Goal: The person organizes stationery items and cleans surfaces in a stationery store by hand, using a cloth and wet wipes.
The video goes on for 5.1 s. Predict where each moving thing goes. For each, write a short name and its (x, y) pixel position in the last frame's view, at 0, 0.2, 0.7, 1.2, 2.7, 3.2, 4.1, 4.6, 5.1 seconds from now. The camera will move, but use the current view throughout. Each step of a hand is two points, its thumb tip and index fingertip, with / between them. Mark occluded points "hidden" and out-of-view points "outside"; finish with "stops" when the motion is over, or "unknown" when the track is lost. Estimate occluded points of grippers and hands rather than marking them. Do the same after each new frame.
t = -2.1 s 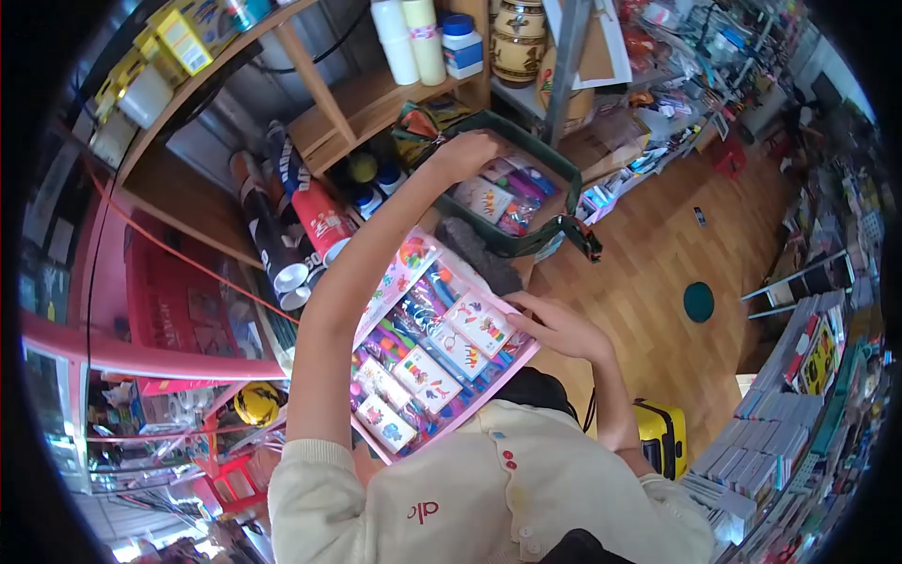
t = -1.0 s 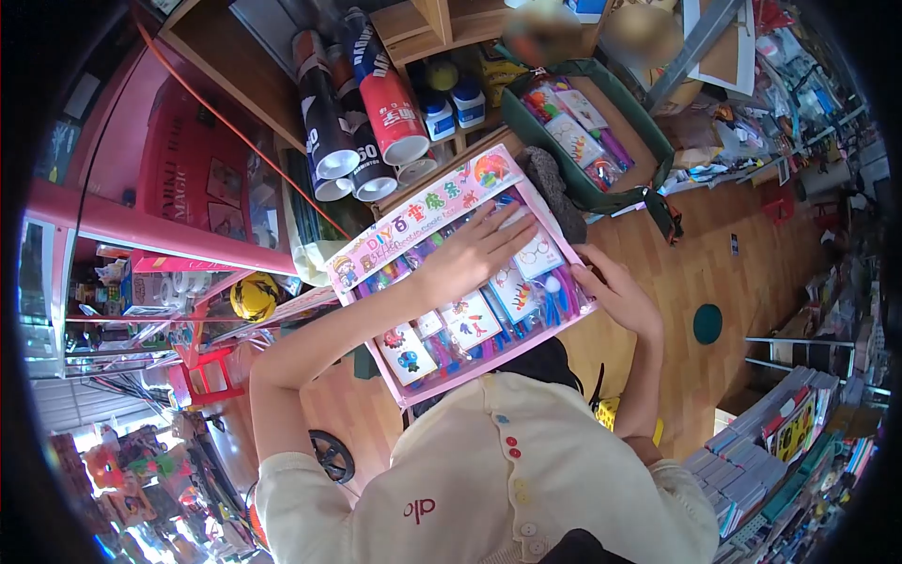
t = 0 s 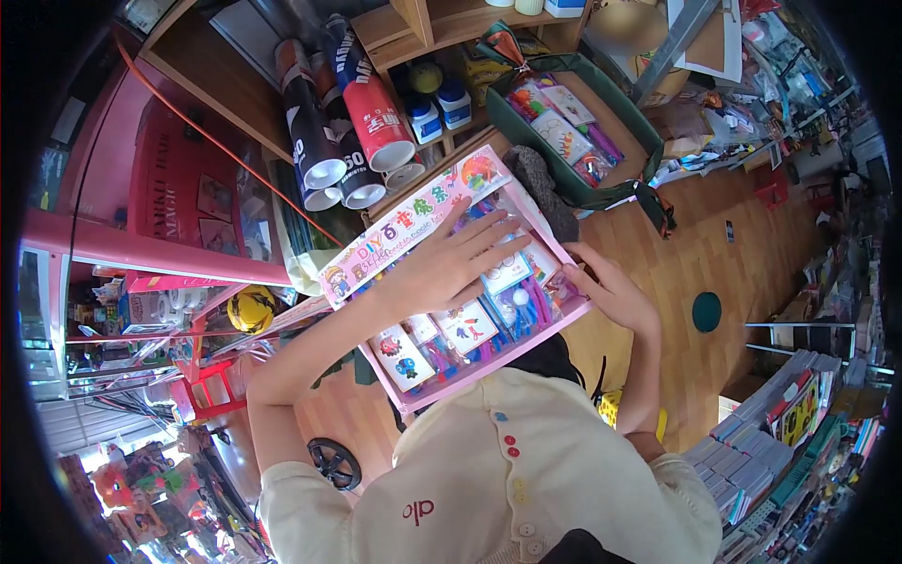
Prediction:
craft packet with blue-edged card: (510, 274) (515, 272) (527, 261) (528, 259) (522, 250) stops
craft packet with purple pipe cleaners: (564, 138) (564, 138) (564, 138) (564, 138) (599, 179) (502, 304) (481, 277) (486, 282) (479, 272)
left hand: (480, 270)/(520, 238) (495, 260)/(532, 234) (495, 280)/(520, 248) (477, 265)/(510, 236) (519, 150)/(573, 116) (449, 308)/(475, 269) (446, 287)/(461, 244) (474, 304)/(481, 255) (560, 120)/(591, 99)

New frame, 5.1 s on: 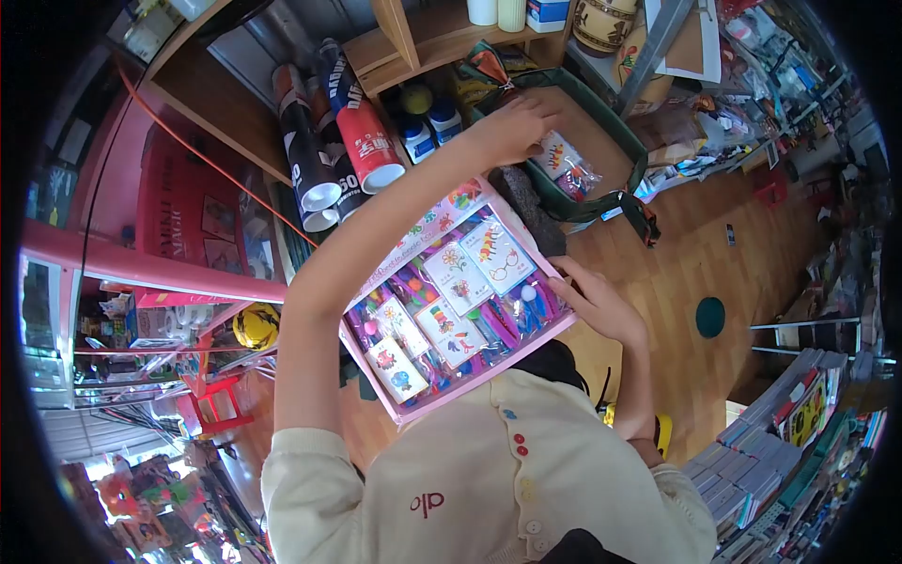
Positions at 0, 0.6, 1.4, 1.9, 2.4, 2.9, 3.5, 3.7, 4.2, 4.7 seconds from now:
craft packet with green and orange pompoms: (558, 155) (511, 102) (432, 359) (411, 357) (393, 373) (395, 346) (387, 347) (387, 346) (399, 338) (400, 352)
left hand: (542, 136)/(571, 113) (487, 92)/(473, 84) (408, 357)/(402, 329) (383, 354)/(379, 325) (368, 363)/(365, 335) (378, 350)/(364, 323) (389, 365)/(360, 322) (392, 363)/(361, 321) (407, 352)/(383, 309) (411, 293)/(395, 257)

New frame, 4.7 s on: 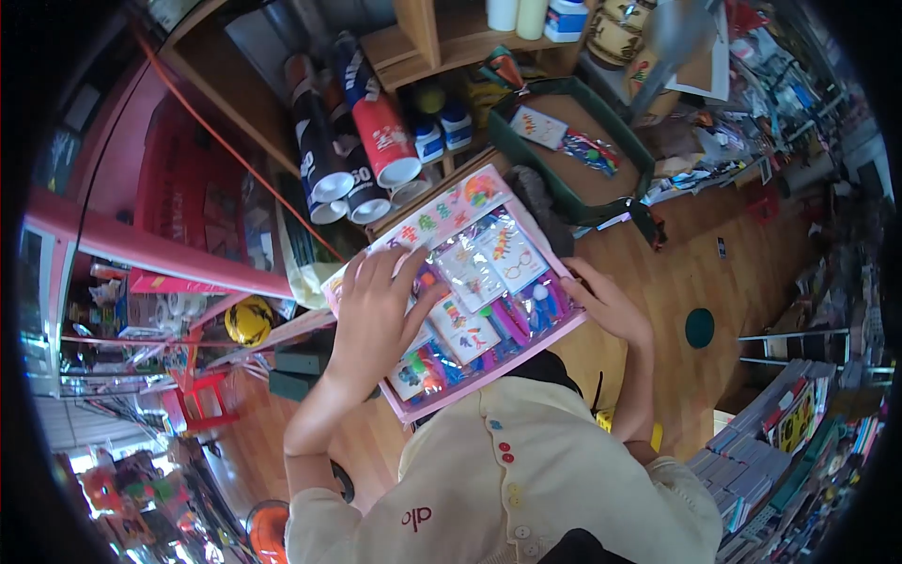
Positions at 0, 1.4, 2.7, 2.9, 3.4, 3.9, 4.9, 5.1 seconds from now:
craft packet with green and orange pompoms: (414, 345) (417, 331) (397, 317) (394, 314) (409, 332) (399, 317) (393, 312) (387, 313)
craft packet with red and blue pipe cleaners: (564, 140) (377, 376) (445, 325) (447, 331) (279, 348) (442, 343) (456, 323) (451, 322)
left hand: (432, 285)/(417, 248) (364, 377)/(372, 355) (422, 333)/(454, 297) (421, 339)/(446, 303) (320, 367)/(291, 292) (439, 354)/(417, 308) (445, 333)/(432, 299) (442, 335)/(427, 292)

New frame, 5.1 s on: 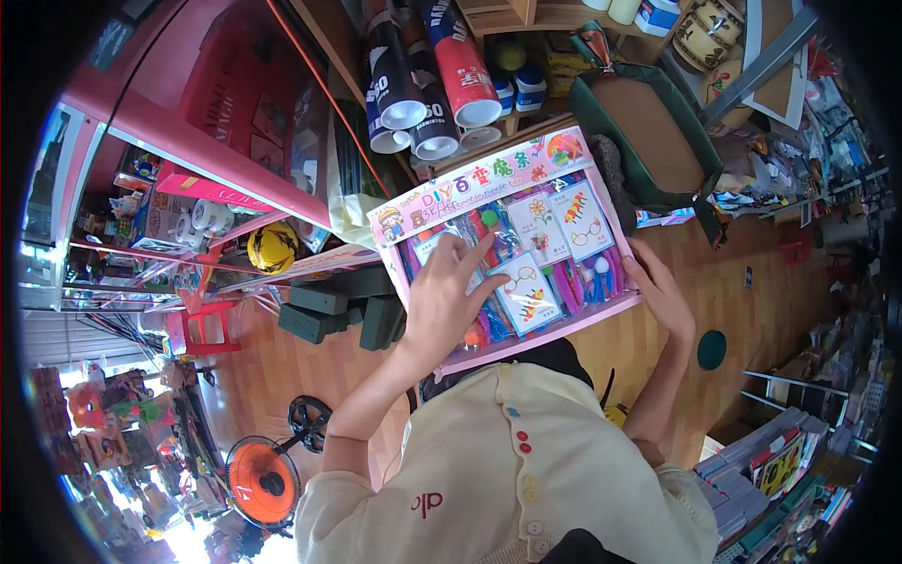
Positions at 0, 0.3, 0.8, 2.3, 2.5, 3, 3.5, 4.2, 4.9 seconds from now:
pink DIY craft display box: (506, 250) (505, 248) (504, 249) (483, 263) (475, 297) (536, 387) (510, 408) (388, 415) (239, 419)
craft packet with blue-edged card: (588, 237) (587, 236) (586, 236) (572, 249) (573, 283) (610, 378) (585, 391) (438, 390) (254, 395)
craft packet with purple pipe cleaners: (544, 245) (543, 245) (542, 245) (534, 258) (526, 292) (573, 384) (546, 402) (413, 405) (248, 410)
craft packet with green and orange pompoms: (438, 254) (436, 257) (435, 259) (441, 285) (421, 321) (487, 405) (466, 430) (364, 440) (232, 442)
craft packet with red and blue pipe cleaners: (513, 272) (506, 273) (505, 279) (494, 272) (481, 311) (536, 399) (512, 418) (394, 424) (243, 428)
left hand: (499, 285)/(495, 236) (518, 317)/(500, 245) (530, 319)/(532, 250) (418, 324)/(391, 289) (400, 357)/(377, 318) (463, 430)/(442, 395) (447, 457)/(422, 425) (359, 465)/(341, 438) (236, 461)/(231, 444)
right hand: (629, 260)/(621, 244) (627, 259)/(619, 243) (626, 259)/(619, 244) (617, 262)/(610, 247) (615, 304)/(609, 281) (637, 396)/(633, 375) (617, 403)/(611, 382) (481, 391)/(478, 375) (266, 394)/(279, 384)

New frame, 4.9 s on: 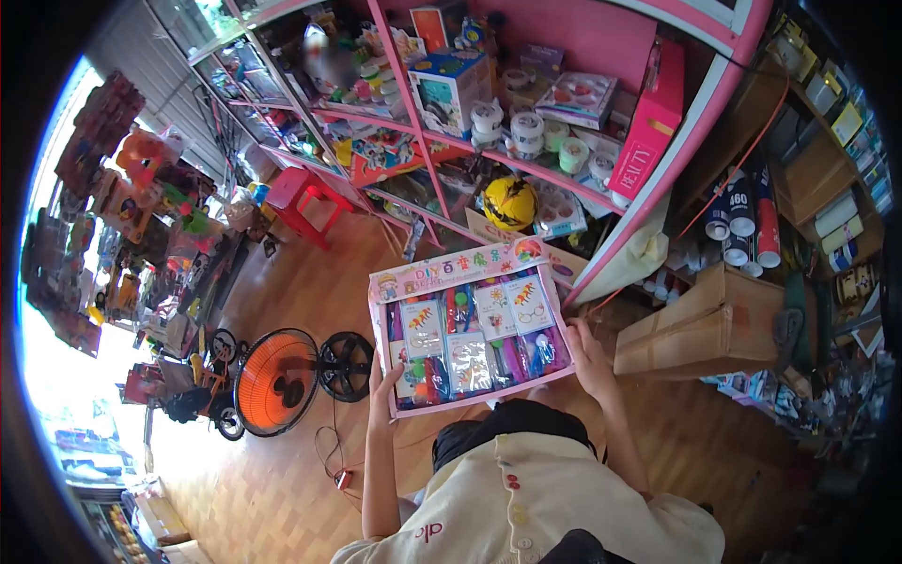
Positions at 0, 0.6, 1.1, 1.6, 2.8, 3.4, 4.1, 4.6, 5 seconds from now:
pink DIY craft display box: (469, 327) (459, 257) (465, 237) (487, 215) (718, 318) (795, 256) (774, 182) (771, 173) (772, 173)
craft packet with blue-edged card: (533, 319) (510, 253) (513, 236) (530, 231) (735, 401) (816, 308) hidden hidden hidden
craft packet with purple pipe cleaners: (499, 327) (479, 256) (483, 238) (502, 219) (726, 362) (812, 280) hidden hidden hidden
craft packet with green and orange pompoms: (424, 343) (413, 273) (423, 247) (442, 202) (707, 270) (803, 213) hidden hidden hidden
craft packet with red and blue pipe cleaners: (465, 340) (450, 270) (457, 247) (473, 214) (714, 322) (805, 249) hidden hidden hidden
left hand: (400, 366)/(391, 341) (390, 298)/(386, 282) (399, 269)/(393, 256) (409, 217)/(415, 200) (599, 210)/(627, 220) (689, 269)/(695, 281) (683, 257)/(687, 261) (680, 266)/(683, 268) (677, 271)/(679, 271)
right hand: (571, 329)/(566, 327) (542, 268)/(543, 262) (534, 248)/(538, 247) (544, 248)/(553, 250) (705, 446)/(715, 425) (811, 336)/(808, 333) (776, 216)/(778, 229) (763, 201)/(775, 216) (774, 212)/(777, 211)

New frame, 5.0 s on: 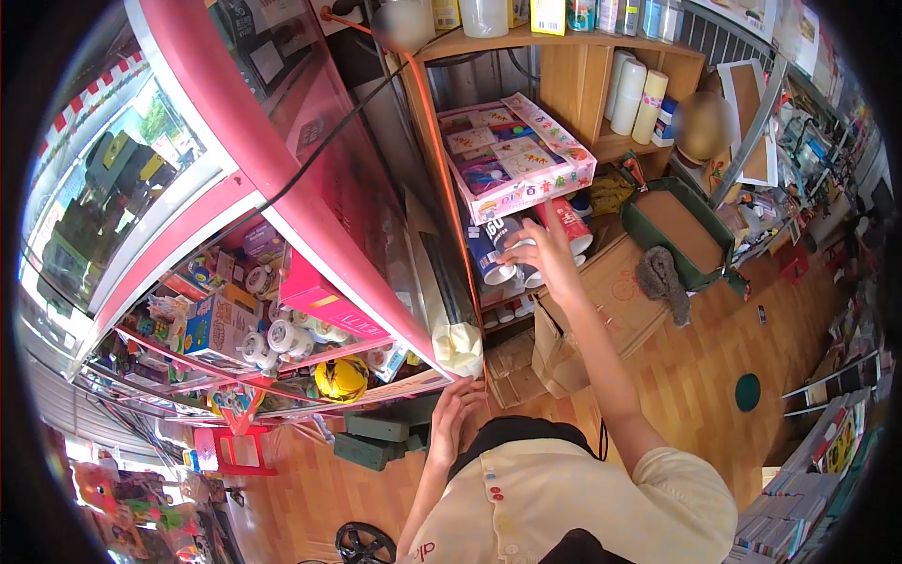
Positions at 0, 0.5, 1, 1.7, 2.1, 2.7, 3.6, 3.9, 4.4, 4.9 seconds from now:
grey fuzzy cloth: (662, 282) (662, 282) (662, 282) (655, 288) (642, 364) (742, 321) (755, 308) (697, 285) (766, 267) (722, 220)
green tray with ribbons: (676, 231) (676, 231) (676, 231) (676, 231) (676, 231) (676, 231) (686, 241) (609, 203) (702, 201) (684, 145)
left hand: (458, 398)/(470, 380) (240, 439)/(221, 396) (519, 465)/(511, 423) (499, 526)/(472, 504) (529, 534)/(502, 515) (695, 372)/(684, 352) (701, 359)/(689, 341) (684, 381)/(673, 362) (653, 397)/(641, 377) (673, 388)/(661, 365)

